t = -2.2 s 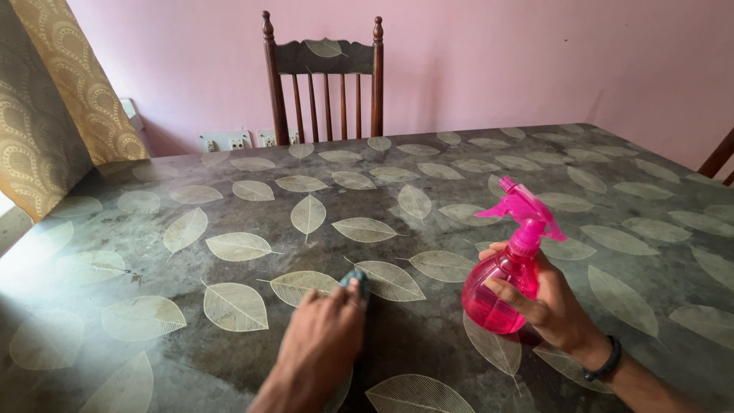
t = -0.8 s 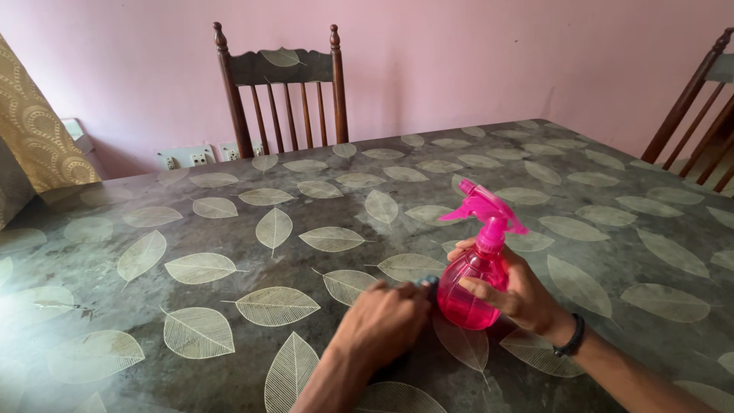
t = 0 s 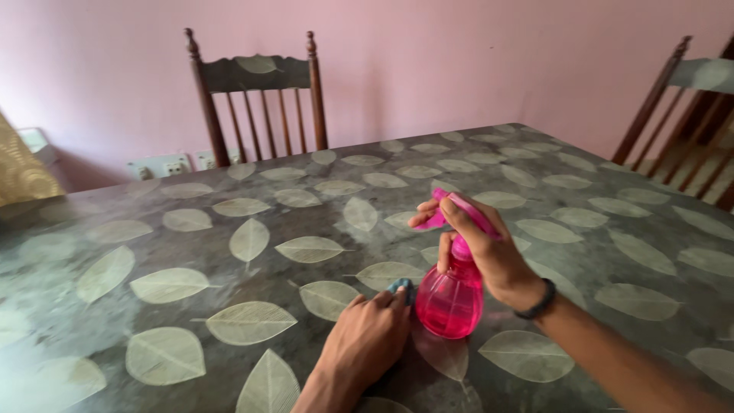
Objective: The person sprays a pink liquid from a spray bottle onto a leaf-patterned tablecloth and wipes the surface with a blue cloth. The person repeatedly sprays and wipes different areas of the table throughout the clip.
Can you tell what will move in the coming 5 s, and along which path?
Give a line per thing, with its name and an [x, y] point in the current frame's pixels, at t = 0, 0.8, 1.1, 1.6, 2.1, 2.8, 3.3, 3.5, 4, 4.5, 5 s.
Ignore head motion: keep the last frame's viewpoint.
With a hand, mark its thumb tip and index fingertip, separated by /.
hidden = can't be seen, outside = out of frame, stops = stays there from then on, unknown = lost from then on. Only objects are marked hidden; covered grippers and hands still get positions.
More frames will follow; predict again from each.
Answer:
pink spray bottle: [453, 279] [566, 290] [564, 289] [543, 293] [535, 294] [548, 292] [568, 289] [573, 290] [582, 285] [561, 261] [530, 241]
blue cloth: [400, 289] [395, 277] [361, 267] [354, 254] [365, 244] [375, 277] [376, 268] [378, 268] [379, 269] [396, 250] [411, 258]
left hand: [406, 314]/[401, 299] [392, 290]/[382, 274] [381, 280]/[352, 249] [340, 244]/[348, 236] [354, 242]/[359, 239] [359, 292]/[359, 266] [372, 287]/[359, 265] [373, 291]/[361, 261] [373, 292]/[363, 259] [390, 251]/[391, 240] [439, 280]/[421, 247]
right hand: [448, 203]/[423, 210] [485, 228]/[496, 270] [480, 223]/[498, 267] [464, 221]/[475, 264] [459, 228]/[457, 259] [467, 224]/[485, 264] [482, 236]/[506, 274] [483, 243]/[512, 277] [491, 240]/[518, 274] [527, 180]/[515, 217] [549, 173]/[519, 181]

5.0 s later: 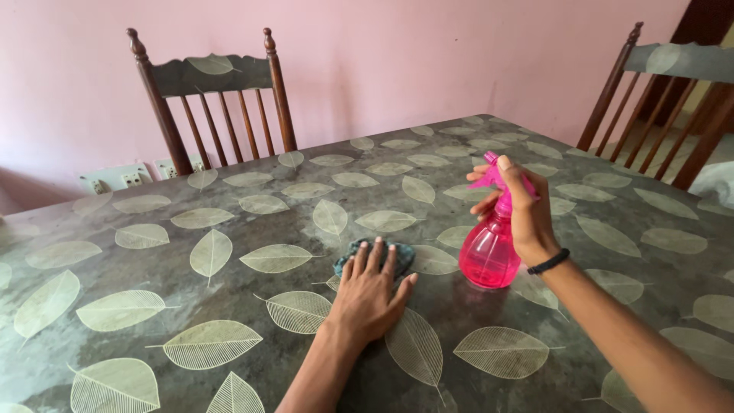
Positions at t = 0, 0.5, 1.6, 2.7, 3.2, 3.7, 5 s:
pink spray bottle: [494, 232] [488, 230] [478, 228] [455, 217] [458, 217] [445, 204] [404, 179]
blue cloth: [378, 258] [388, 247] [364, 266] [391, 243] [414, 262] [335, 215] [343, 223]
left hand: [408, 278]/[389, 246] [382, 265]/[380, 232] [346, 277]/[362, 254] [378, 257]/[377, 252] [401, 278]/[399, 276] [336, 230]/[332, 217] [334, 237]/[335, 224]
right hand: [507, 161]/[480, 171] [485, 217]/[482, 203] [473, 231]/[464, 220] [455, 209]/[454, 201] [460, 211]/[456, 201] [441, 206]/[436, 196] [396, 184]/[395, 172]

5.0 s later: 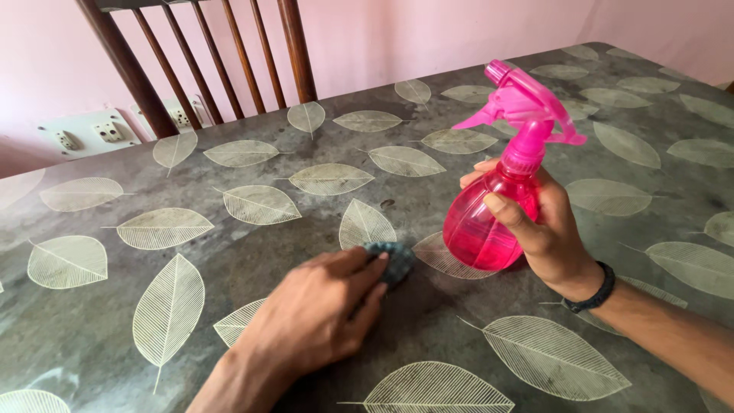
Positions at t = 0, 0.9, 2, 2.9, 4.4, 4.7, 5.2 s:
pink spray bottle: [505, 189] [504, 204] [561, 211] [511, 190] [503, 194] stops
blue cloth: [391, 260] [379, 249] [382, 245] [433, 249] [347, 177] [416, 223] [389, 195]
left hand: [375, 288]/[376, 260] [377, 274]/[374, 250] [380, 275]/[375, 245] [420, 282]/[416, 275] [347, 191]/[338, 198] [411, 243]/[398, 241] [388, 220]/[380, 225]
right hand: [492, 201]/[482, 169] [547, 111]/[478, 115] [532, 104]/[508, 147] [524, 203]/[520, 142] [486, 234]/[501, 160] stops

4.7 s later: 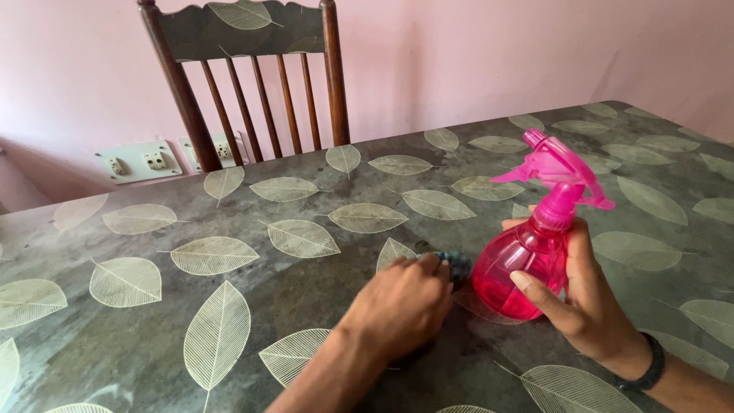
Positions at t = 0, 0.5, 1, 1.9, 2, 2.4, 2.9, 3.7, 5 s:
pink spray bottle: [533, 244] [533, 246] [533, 246] [538, 243] [532, 242] [488, 250] [486, 251] [479, 247] [505, 270]
blue cloth: [450, 266] [423, 237] [377, 210] [381, 271] [382, 279] [267, 239] [274, 229] [243, 236] [245, 236]
left hand: [444, 285]/[430, 282] [421, 260]/[412, 265] [375, 227]/[371, 223] [366, 298]/[368, 280] [363, 303]/[365, 290] [263, 266]/[264, 259] [272, 253]/[269, 245] [247, 256]/[238, 255] [248, 256]/[238, 255]
right hand: [520, 279]/[532, 216] [518, 281]/[533, 214] [519, 281]/[532, 214] [526, 276]/[538, 212] [516, 273]/[528, 214] [473, 276]/[490, 219] [469, 281]/[489, 219] [486, 204]/[488, 162] [441, 198]/[446, 240]

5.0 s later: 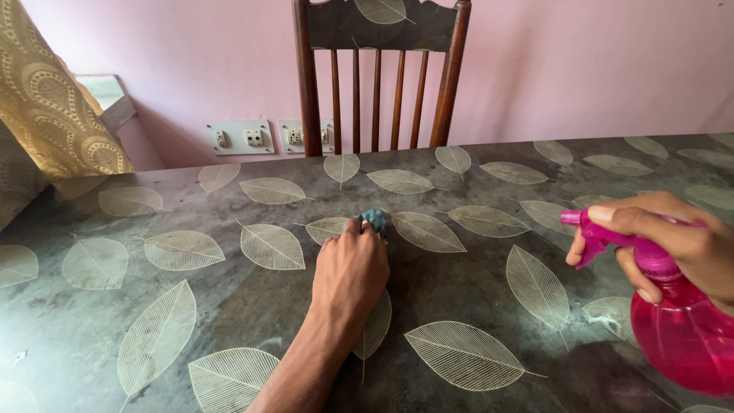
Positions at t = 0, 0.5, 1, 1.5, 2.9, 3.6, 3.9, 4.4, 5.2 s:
pink spray bottle: [671, 298] [585, 257] [518, 229] [504, 207] [497, 206] stops
blue cloth: [373, 221] [438, 250] [371, 198] [429, 224] [426, 215] [421, 262] [362, 180] [390, 232] [381, 231]
left hand: [375, 241]/[363, 238] [435, 270]/[430, 252] [367, 211]/[359, 216] [433, 245]/[426, 237] [423, 225]/[414, 227] [415, 275]/[405, 270] [355, 197]/[353, 198] [387, 244]/[375, 243] [376, 242]/[364, 247]
right hand: [596, 211]/[589, 255] [657, 190]/[606, 181] [502, 257]/[517, 191] [484, 229]/[498, 197] [478, 225]/[488, 194] stops

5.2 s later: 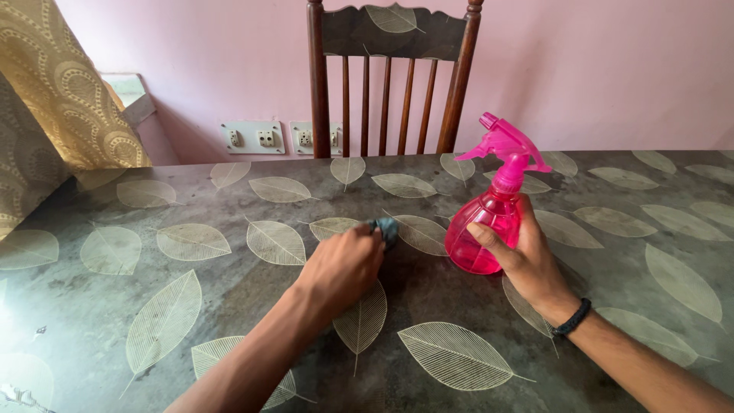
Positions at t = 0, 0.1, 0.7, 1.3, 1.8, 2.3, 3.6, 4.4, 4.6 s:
pink spray bottle: [492, 210] [493, 212] [496, 212] [496, 213] [496, 211] [496, 211] [495, 210] [375, 236] [374, 233]
blue cloth: [385, 231] [385, 236] [364, 188] [360, 201] [375, 239] [343, 180] [352, 259] [323, 293] [242, 218]
left hand: [380, 240]/[368, 245] [383, 248]/[374, 246] [355, 205]/[355, 201] [342, 215]/[347, 216] [360, 254]/[357, 253] [338, 192]/[338, 189] [336, 283]/[337, 275] [305, 334]/[311, 311] [235, 237]/[235, 234]
right hand: [476, 230]/[487, 200] [477, 231]/[488, 201] [479, 230]/[490, 200] [480, 231]/[490, 203] [479, 229]/[489, 201] [480, 229]/[490, 202] [479, 228]/[490, 197] [357, 266]/[369, 217] [357, 263]/[369, 216]

